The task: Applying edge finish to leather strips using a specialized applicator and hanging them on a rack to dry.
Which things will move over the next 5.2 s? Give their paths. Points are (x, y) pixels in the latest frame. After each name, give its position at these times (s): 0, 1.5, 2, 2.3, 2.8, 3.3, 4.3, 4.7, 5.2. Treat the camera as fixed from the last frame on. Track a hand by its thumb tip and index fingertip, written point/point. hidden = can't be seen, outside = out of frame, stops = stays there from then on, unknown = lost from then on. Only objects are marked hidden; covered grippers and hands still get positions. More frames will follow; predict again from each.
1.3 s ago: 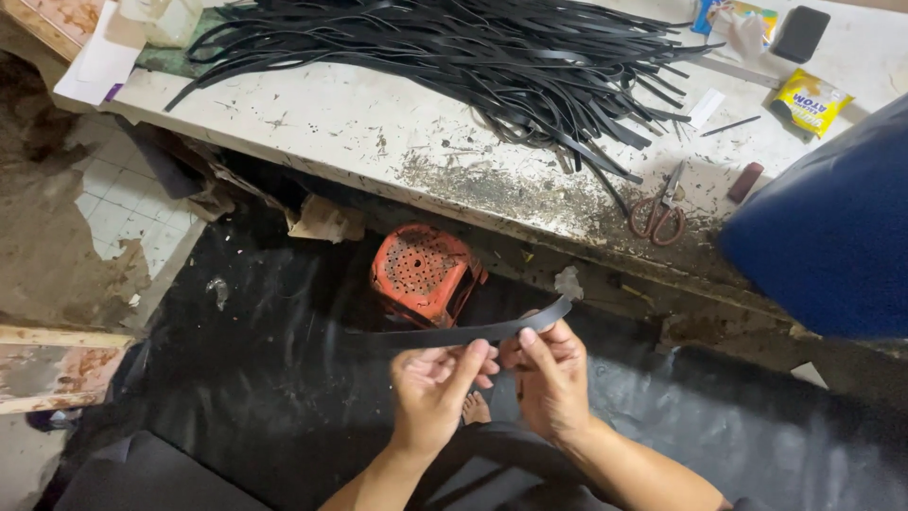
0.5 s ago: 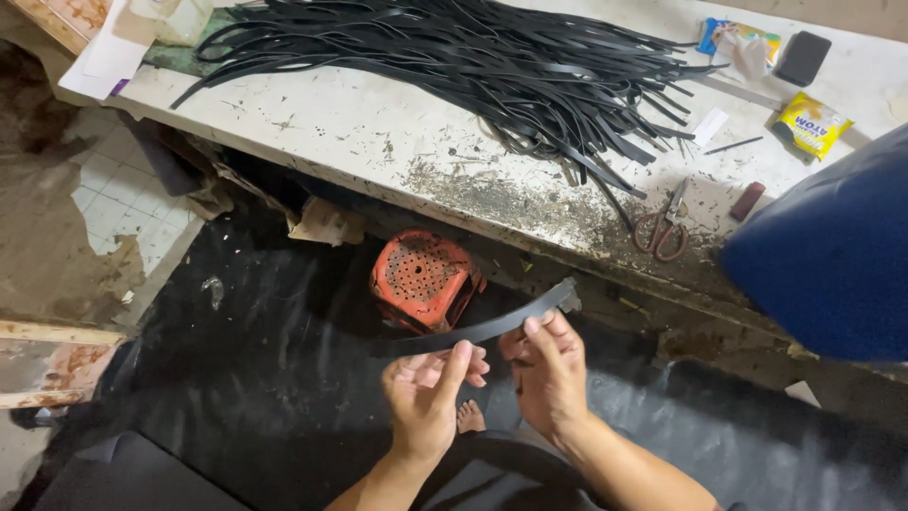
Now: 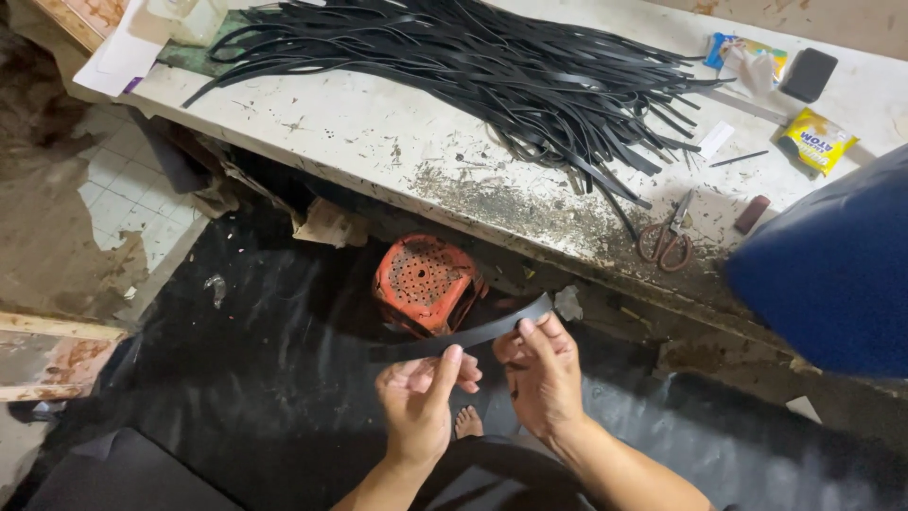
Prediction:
black leather strip: (447, 342) (455, 321) (470, 316) (471, 315) (390, 319) (347, 227) (302, 52) (285, 12) outside
left hand: (456, 349)/(473, 369) (370, 369)/(387, 384) (356, 371)/(364, 378) (363, 366)/(367, 376) (345, 347)/(352, 361) (310, 241)/(323, 264) (236, 73)/(249, 92) (224, 41)/(235, 61) outside
right hand: (523, 325)/(526, 337) (583, 270)/(592, 275) (601, 253)/(612, 255) (580, 251)/(587, 255) (474, 269)/(490, 285) (418, 178)/(439, 193) outside/(395, 3) outside outside

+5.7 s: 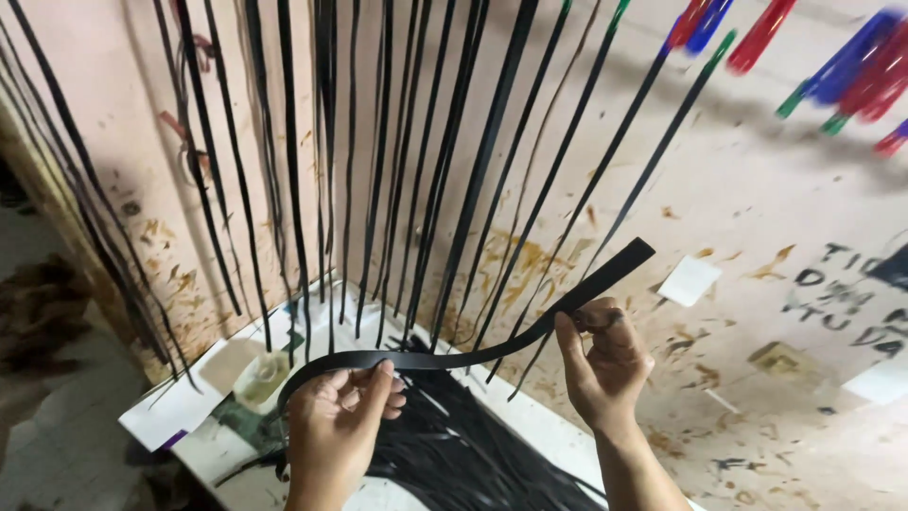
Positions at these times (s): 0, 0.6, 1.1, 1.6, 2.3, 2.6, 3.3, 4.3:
black leather strip: (447, 361) (470, 322) (477, 320) (486, 334) (424, 218) (427, 201) (446, 173) (435, 157)
left hand: (389, 368)/(396, 377) (379, 372)/(384, 366) (444, 260)/(440, 259) (517, 127)/(509, 124) (464, 45)/(461, 45) (470, 41)/(470, 39) (477, 23)/(475, 44) (474, 10)/(481, 12)
right hand: (562, 320)/(574, 329) (563, 241)/(574, 254) (523, 216)/(530, 228) (507, 210)/(520, 230) outside outside (593, 74)/(595, 68) outside

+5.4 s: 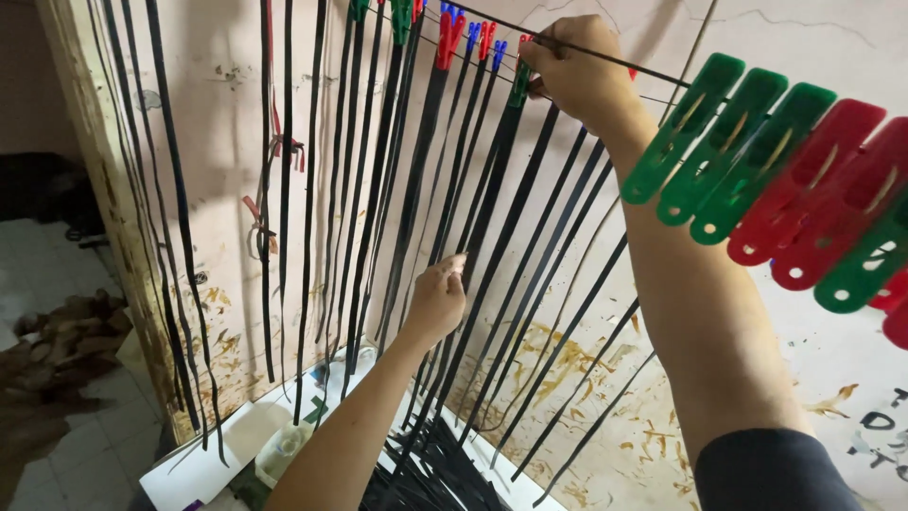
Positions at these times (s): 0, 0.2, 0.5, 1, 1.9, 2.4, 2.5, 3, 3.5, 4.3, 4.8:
black leather strip: (463, 270) (455, 268) (449, 266) (448, 269) (432, 375) (432, 375) (432, 375) hidden hidden hidden hidden
small green clothespin: (521, 80) (507, 76) (498, 71) (498, 85) (498, 85) hidden hidden hidden hidden hidden hidden
left hand: (456, 275)/(466, 256) (443, 270)/(452, 255) (439, 267)/(448, 253) (441, 277)/(444, 255) (455, 498)/(461, 484) outside outside outside outside outside outside
right hand: (520, 48)/(530, 65) (506, 42)/(530, 65) (501, 37)/(512, 58) (534, 64)/(535, 79) (512, 450)/(506, 437) outside outside outside outside outside outside

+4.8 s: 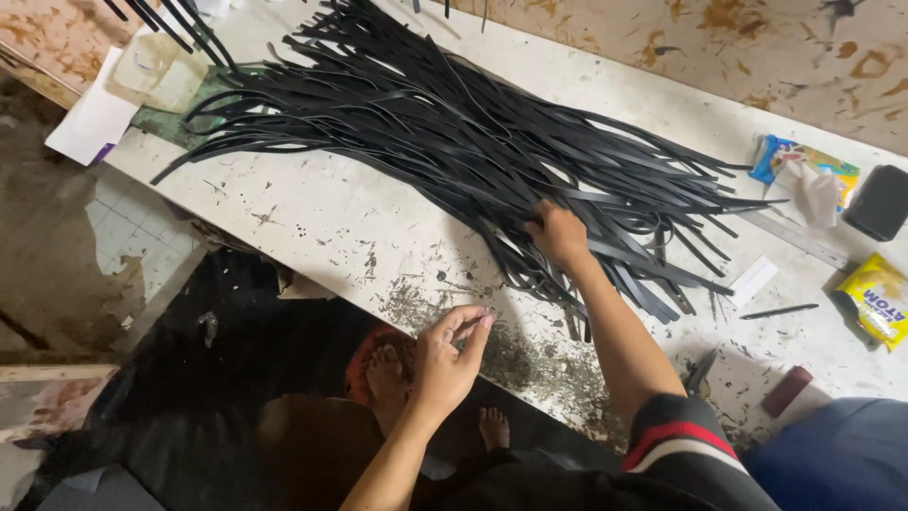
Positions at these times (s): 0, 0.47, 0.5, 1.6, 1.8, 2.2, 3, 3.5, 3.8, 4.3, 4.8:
black leather strip: (490, 192) (470, 281) (470, 284) (649, 461) outside outside (873, 453) (856, 472) (855, 472) outside outside
left hand: (489, 320)/(489, 316) (566, 337)/(550, 310) (570, 344)/(550, 321) outside outside outside (876, 472)/outside (800, 426)/(787, 421) (795, 441)/(806, 431) outside outside
right hand: (530, 228)/(538, 220) (546, 344)/(556, 342) (551, 356)/(561, 353) outside outside outside (864, 474)/(866, 504) outside outside outside outside

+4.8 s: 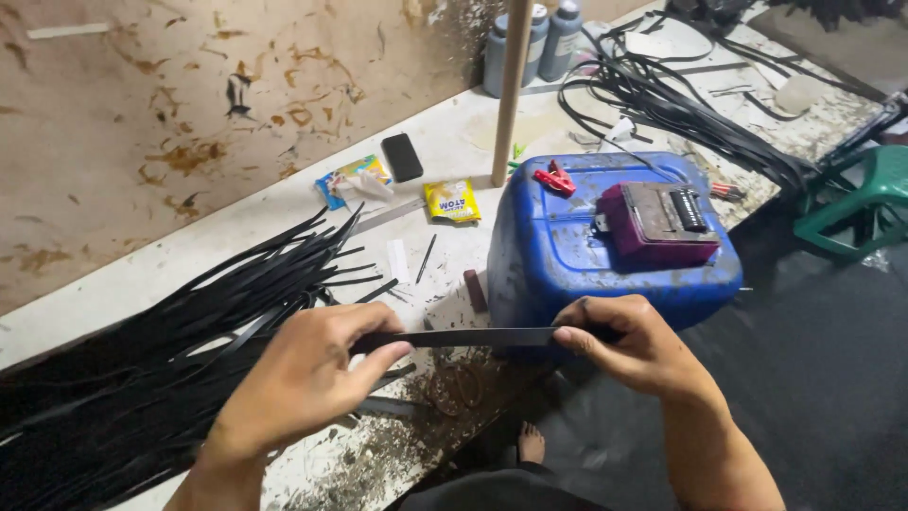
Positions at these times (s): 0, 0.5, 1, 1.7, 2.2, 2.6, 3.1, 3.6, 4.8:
black leather strip: (461, 338) (631, 270) (579, 144) (588, 142) (585, 147) (586, 158) (573, 170) (662, 201) (571, 204)
left hand: (404, 352)/(395, 353) (621, 277)/(608, 267) (689, 176)/(694, 184) (696, 176)/(704, 177) (700, 181)/(706, 178) (704, 184)/(709, 182) (689, 187)/(678, 180) (658, 200)/(647, 197) (674, 202)/(665, 206)
right hand: (559, 335)/(559, 342) (658, 276)/(661, 273) (710, 201)/(721, 200) (706, 187)/(710, 192) (703, 192)/(711, 199) (708, 192)/(718, 197) (697, 197)/(723, 195) (685, 201)/(705, 201) (706, 201)/(720, 202)

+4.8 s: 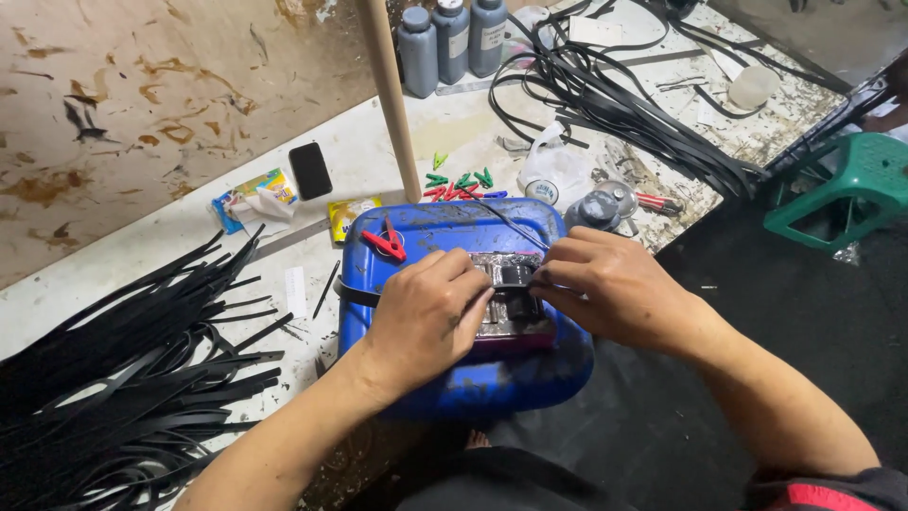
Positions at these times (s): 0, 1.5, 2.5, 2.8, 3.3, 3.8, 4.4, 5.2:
black leather strip: (362, 297) (398, 289) (519, 292) (524, 292) (530, 294) (546, 295) stops
left hand: (487, 292)/(482, 294) (509, 293)/(513, 300) (501, 295)/(504, 304) (507, 293)/(507, 303) (504, 294)/(505, 303) (501, 295)/(501, 301) stops
right hand: (531, 287)/(548, 288) (538, 286)/(546, 291) (560, 294)/(568, 297) (538, 291)/(546, 296) (553, 294)/(561, 300) (590, 301)/(598, 305) (548, 296)/(559, 297) (555, 294)/(564, 296)

